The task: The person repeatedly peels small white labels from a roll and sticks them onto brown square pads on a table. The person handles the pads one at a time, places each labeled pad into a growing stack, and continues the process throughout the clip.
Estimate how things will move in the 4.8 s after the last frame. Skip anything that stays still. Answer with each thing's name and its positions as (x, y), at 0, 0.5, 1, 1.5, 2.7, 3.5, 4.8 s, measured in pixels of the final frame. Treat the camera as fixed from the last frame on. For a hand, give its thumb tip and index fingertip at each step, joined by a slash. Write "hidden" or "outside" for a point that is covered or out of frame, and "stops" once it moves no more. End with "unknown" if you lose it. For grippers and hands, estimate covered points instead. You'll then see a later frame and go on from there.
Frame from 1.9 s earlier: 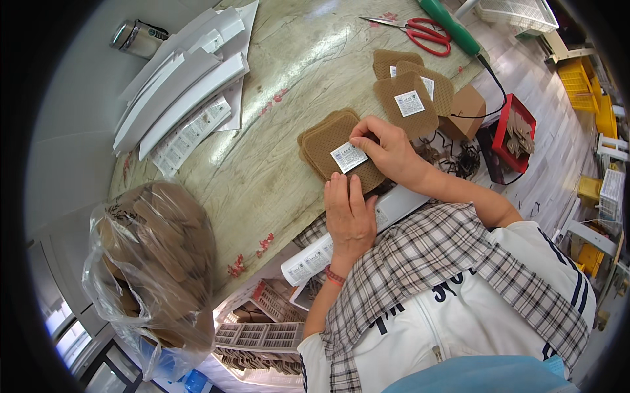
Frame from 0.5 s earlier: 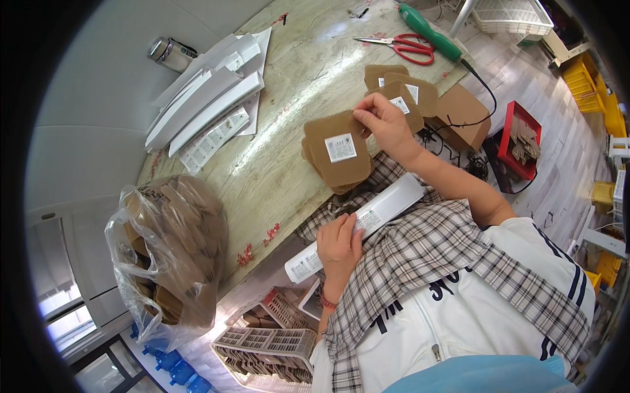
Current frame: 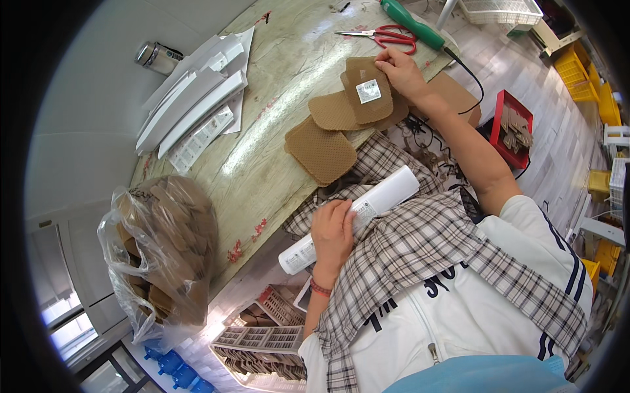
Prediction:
brown square pad: (332, 111) (334, 117) (290, 128) (310, 151) (310, 151) (310, 151) (320, 159)
curled white label sheet: (355, 215) (344, 203) (344, 203) (337, 208) (356, 216) (357, 213) (347, 214)
left hand: (350, 211)/(345, 200) (318, 103)/(306, 105) (290, 151)/(284, 150) (320, 209)/(309, 196) (356, 213)/(356, 196) (364, 211)/(363, 197) (359, 204)/(338, 177)
right hand: (375, 62)/(377, 60) (377, 67)/(379, 65) (379, 63)/(381, 60) (365, 161)/(363, 153) (381, 192)/(374, 179) (393, 201)/(392, 196) (327, 146)/(330, 143)

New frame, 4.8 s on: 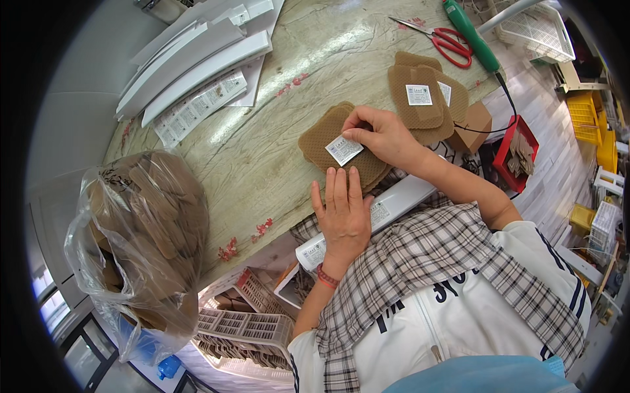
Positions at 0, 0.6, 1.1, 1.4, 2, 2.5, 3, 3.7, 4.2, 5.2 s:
small white label: (344, 149) (345, 150) (345, 151) (344, 152) (341, 151) (336, 142) (334, 141) (346, 130) (341, 142) (342, 144)
right hand: (346, 134)/(347, 131) (348, 137)/(349, 133) (349, 138)/(351, 134) (349, 139)/(352, 135) (350, 137)/(344, 102) (343, 117)/(343, 106) (341, 131)/(342, 124) (359, 121)/(361, 119) (349, 129)/(351, 123) (351, 135)/(353, 129)

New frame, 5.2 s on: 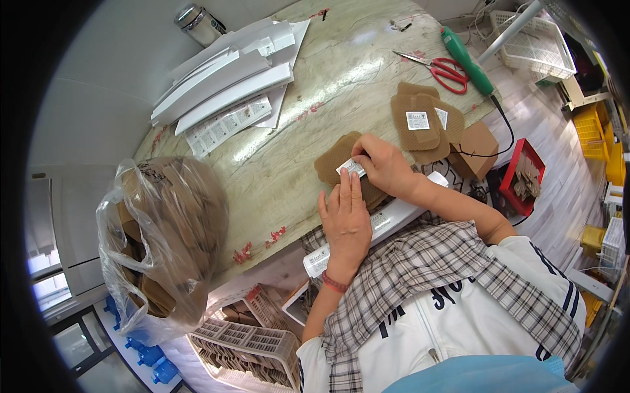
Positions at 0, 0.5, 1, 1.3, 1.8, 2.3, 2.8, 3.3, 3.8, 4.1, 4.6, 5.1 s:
brown square pad: (350, 169) (340, 169) (331, 174) (325, 178) (317, 173) (374, 123) (381, 114) stops
curled white label sheet: (378, 224) (378, 224) (378, 224) (378, 224) (378, 224) (378, 224) (348, 229) (357, 224) (357, 217) (353, 220) (352, 229) (352, 233)
small white label: (351, 168) (341, 169) (331, 174) (325, 180) (319, 173) (376, 122) (382, 111) stops
left hand: (359, 204)/(353, 174) (358, 204)/(352, 177) (347, 207)/(341, 182) (339, 213)/(333, 187) (337, 215)/(313, 192) (329, 220)/(306, 197) (308, 259)/(303, 243) (324, 249)/(317, 234) (332, 245)/(325, 225) (329, 244)/(321, 227) (338, 243)/(333, 225) (343, 237)/(342, 224)
right hand: (357, 157)/(359, 152) (352, 158)/(352, 146) (340, 156)/(340, 150) (337, 161)/(335, 157) (337, 152)/(335, 127) (401, 109)/(415, 81) (338, 247)/(341, 231) (347, 241)/(342, 231) (356, 230)/(350, 213) (354, 227)/(348, 213) (368, 222)/(363, 210) (363, 227)/(362, 219)

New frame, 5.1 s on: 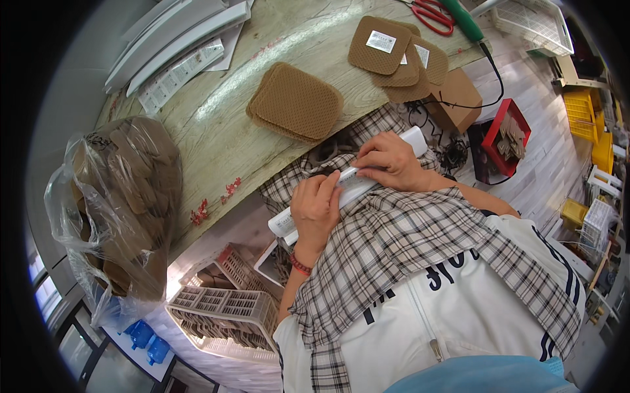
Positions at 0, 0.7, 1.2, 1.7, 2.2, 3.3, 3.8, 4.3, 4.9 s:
brown square pad: (297, 101) (297, 101) (297, 101) (297, 101) (297, 101) (310, 104) (319, 112) (326, 114) (333, 117)
curled white label sheet: (349, 184) (350, 185) (350, 186) (350, 185) (351, 186) (370, 180) stops
small white label: hidden hidden hidden hidden hidden (316, 105) (326, 113) (330, 117) (337, 118)
left hand: (337, 188)/(336, 173) (339, 189)/(337, 174) (339, 190)/(338, 173) (339, 189)/(337, 174) (343, 187)/(340, 173) (332, 160)/(314, 126) (342, 169)/(326, 134) (363, 173)/(335, 129) (367, 176)/(341, 132)
right hand: (361, 176)/(360, 167) (361, 176)/(362, 167) (360, 174)/(363, 166) (360, 176)/(365, 166) (362, 174)/(365, 167) (316, 91)/(319, 85) (328, 98)/(330, 91) (331, 104)/(335, 95) (338, 97)/(337, 82)

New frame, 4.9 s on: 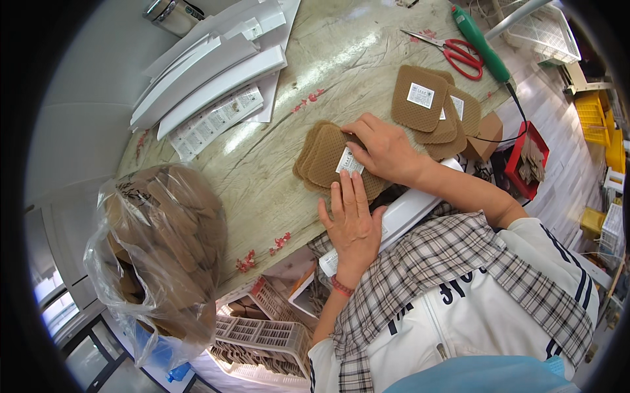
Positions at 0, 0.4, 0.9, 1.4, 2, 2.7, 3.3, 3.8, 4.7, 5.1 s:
brown square pad: (348, 162) (340, 155) (348, 132) (364, 124) (340, 187) (342, 186) (331, 180) (344, 181) stops
curled white label sheet: (393, 220) (393, 220) (393, 220) (372, 211) stops
small white label: (350, 162) (343, 157) (354, 132) (370, 124) (347, 190) (350, 192) (359, 217) (351, 187) stops
left hand: (381, 209)/(355, 175) (372, 200)/(348, 170) (356, 194)/(327, 170) (337, 208)/(332, 197) (323, 187)/(325, 168) (323, 184)/(329, 167) (307, 181)/(319, 167) (314, 183)/(333, 162) (315, 182)/(332, 160) (340, 185)/(335, 163)
right hand: (349, 144)/(347, 131) (341, 136)/(344, 128) (367, 104)/(371, 100) (384, 99)/(386, 97) (360, 167)/(355, 152) (356, 181)/(360, 173) (372, 208)/(377, 206) (357, 170)/(360, 164) stops

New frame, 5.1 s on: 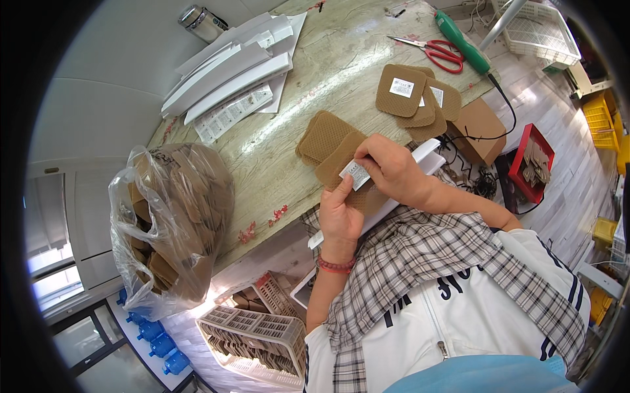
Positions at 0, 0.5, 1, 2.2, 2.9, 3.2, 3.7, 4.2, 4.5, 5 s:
brown square pad: (352, 173) (351, 171) hidden (351, 166) (362, 166) (380, 163) (414, 151) (414, 58) (382, 67) (383, 59)
small white label: (355, 175) (354, 174) (355, 172) (354, 174) (361, 171) (371, 166) (370, 169) (336, 96) (344, 84) (350, 82)
left hand: (347, 175)/(345, 156) (332, 171)/(342, 155) unknown
right hand: (361, 159)/(362, 155) (360, 160)/(362, 153) (359, 159)/(362, 153) (360, 162)/(361, 156) (367, 156)/(367, 132) (371, 149)/(369, 151) (394, 132)/(397, 124) (411, 92)/(421, 78) (415, 84)/(420, 78) (414, 70)/(415, 68)

